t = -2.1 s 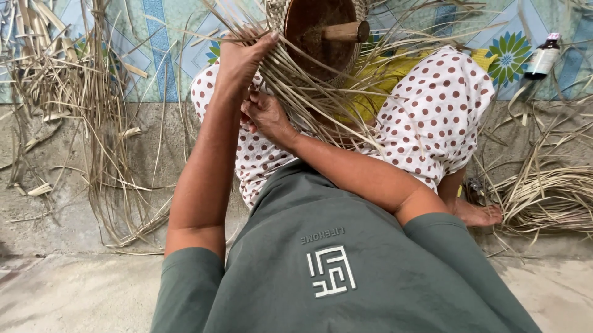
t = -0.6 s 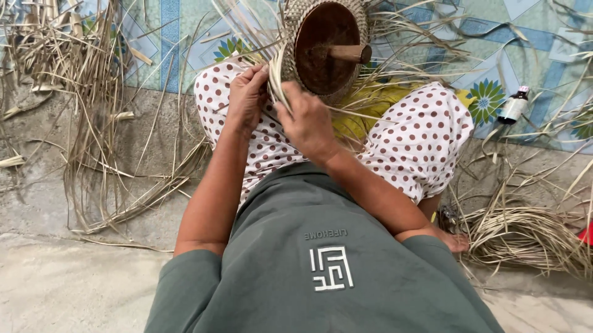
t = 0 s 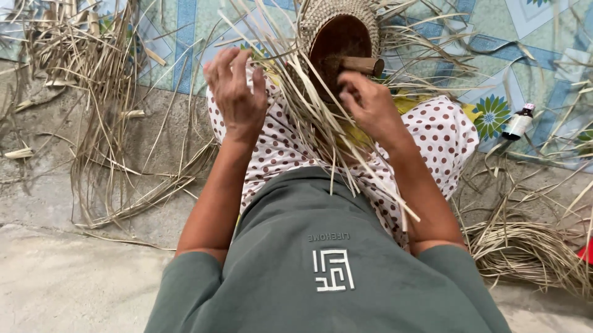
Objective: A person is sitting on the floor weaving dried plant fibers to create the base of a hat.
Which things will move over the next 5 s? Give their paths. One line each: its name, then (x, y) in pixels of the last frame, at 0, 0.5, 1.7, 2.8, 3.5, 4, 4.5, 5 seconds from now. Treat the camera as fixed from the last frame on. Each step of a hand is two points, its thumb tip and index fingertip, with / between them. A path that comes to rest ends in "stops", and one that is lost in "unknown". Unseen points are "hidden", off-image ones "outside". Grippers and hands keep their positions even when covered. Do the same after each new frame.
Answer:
left hand: (259, 66)/(252, 57) (274, 75)/(277, 80) (280, 80)/(284, 75) (283, 71)/(285, 72) (285, 68)/(286, 73) (285, 67)/(286, 59) (292, 66)/(294, 68) (292, 61)/(291, 59)
right hand: (342, 97)/(339, 85) (291, 78)/(282, 54) (280, 67)/(273, 61) (288, 75)/(286, 75) (294, 72)/(288, 72) (278, 46)/(277, 41) (294, 49)/(288, 51) (296, 68)/(297, 64)

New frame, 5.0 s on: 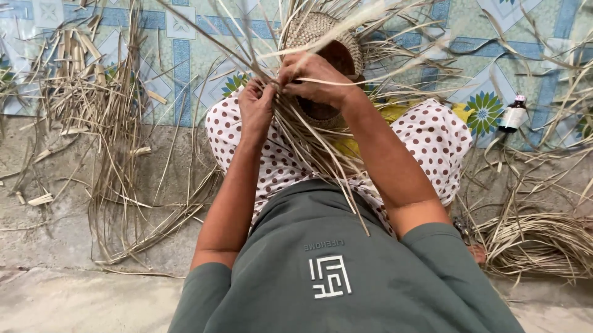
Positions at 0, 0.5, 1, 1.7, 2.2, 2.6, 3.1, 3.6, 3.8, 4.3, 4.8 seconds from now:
woven straw hat on wooden form: (321, 67) (324, 68) (325, 68) (324, 69) (327, 71) (328, 67) (324, 73) (334, 72) stops
left hand: (276, 84)/(276, 82) (281, 84)/(280, 79) (285, 83)/(283, 88) (280, 80)/(282, 84) (286, 86)/(286, 91) (284, 83)/(282, 77) (286, 79)/(287, 84) (290, 74)/(283, 89) (285, 77)/(284, 98) (250, 124)/(255, 125) (265, 102)/(261, 101)
right hand: (281, 89)/(281, 86) (280, 74)/(279, 68) (288, 83)/(287, 82) (291, 88)/(287, 89) (270, 47)/(263, 43) (288, 73)/(286, 68) (319, 159)/(313, 160) (387, 162)/(377, 160) (388, 153)/(378, 146) (263, 138)/(255, 129) (252, 123)/(247, 130)

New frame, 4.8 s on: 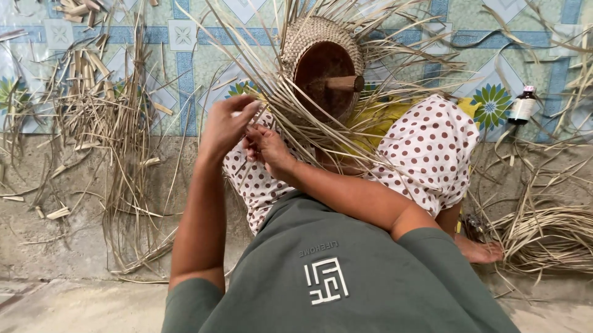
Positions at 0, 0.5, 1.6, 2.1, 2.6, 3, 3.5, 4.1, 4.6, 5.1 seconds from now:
left hand: (257, 105)/(254, 104) (291, 82)/(285, 84) (269, 101)/(270, 104) (253, 145)/(254, 148) (290, 87)/(286, 91) (287, 87)/(282, 97) (268, 113)/(272, 106) (266, 87)/(255, 76) (272, 102)/(267, 96) (289, 89)/(282, 88)
right hand: (247, 127)/(243, 134) (249, 135)/(246, 143) (259, 138)/(253, 131) (267, 123)/(262, 119) (258, 127)/(254, 133) (248, 151)/(247, 155) (286, 128)/(309, 86) (292, 133)/(307, 100) (289, 135)/(305, 101) (300, 90)/(292, 80)

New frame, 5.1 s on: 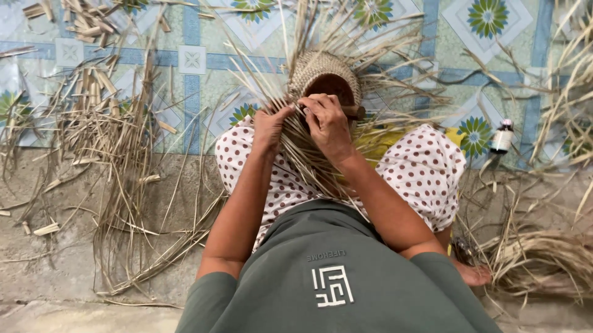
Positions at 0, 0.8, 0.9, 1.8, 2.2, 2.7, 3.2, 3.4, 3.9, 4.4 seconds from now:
left hand: (293, 109)/(286, 107) (294, 103)/(286, 102) (292, 105)/(287, 106) (290, 134)/(282, 119) (275, 123)/(277, 132) (281, 125)/(281, 126) (280, 128)/(279, 127) stops
right hand: (304, 110)/(297, 100) (289, 103)/(289, 99) (284, 113)/(282, 110) (231, 165)/(233, 166) (280, 128)/(273, 125) (301, 124)/(288, 117) (314, 120)/(296, 108) (297, 121)/(284, 116) (272, 114)/(269, 114) (283, 123)/(282, 123)

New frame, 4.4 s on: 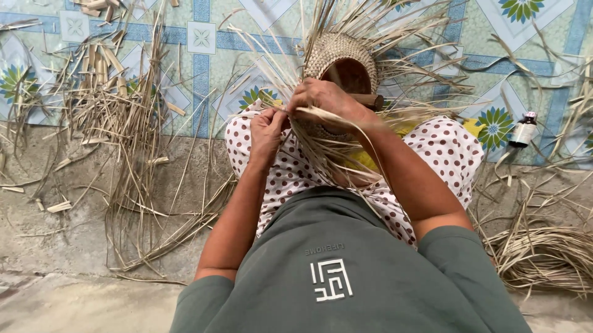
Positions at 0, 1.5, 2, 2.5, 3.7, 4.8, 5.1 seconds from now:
left hand: (285, 111)/(291, 111) (291, 106)/(292, 99) (290, 102)/(290, 100) (292, 104)/(295, 105) (294, 99)/(297, 103) (303, 97)/(304, 98) (300, 92)/(300, 99)
right hand: (293, 109)/(292, 109) (294, 96)/(293, 90) (298, 116)/(298, 110) (280, 80)/(280, 83) (310, 100)/(306, 101) (299, 81)/(300, 73) (315, 103)/(313, 103)

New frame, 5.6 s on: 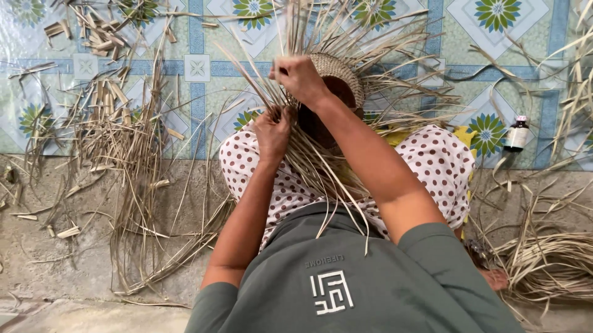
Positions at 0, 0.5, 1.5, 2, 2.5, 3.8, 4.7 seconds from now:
woven straw hat on wooden form: (327, 96) (327, 102) (317, 88) (301, 90) (291, 103) (323, 104) (324, 104)
left hand: (288, 108)/(291, 114) (286, 108)/(281, 117) (296, 100)/(291, 100) (270, 110)/(273, 113) (237, 167)/(235, 168) (295, 120)/(290, 125) (275, 136)/(275, 135)
right hand: (271, 73)/(269, 75) (303, 156)/(299, 162) (331, 86)/(336, 89) (313, 99)/(326, 88) (283, 176)/(273, 167) (267, 164)/(269, 170) (272, 161)/(273, 158)

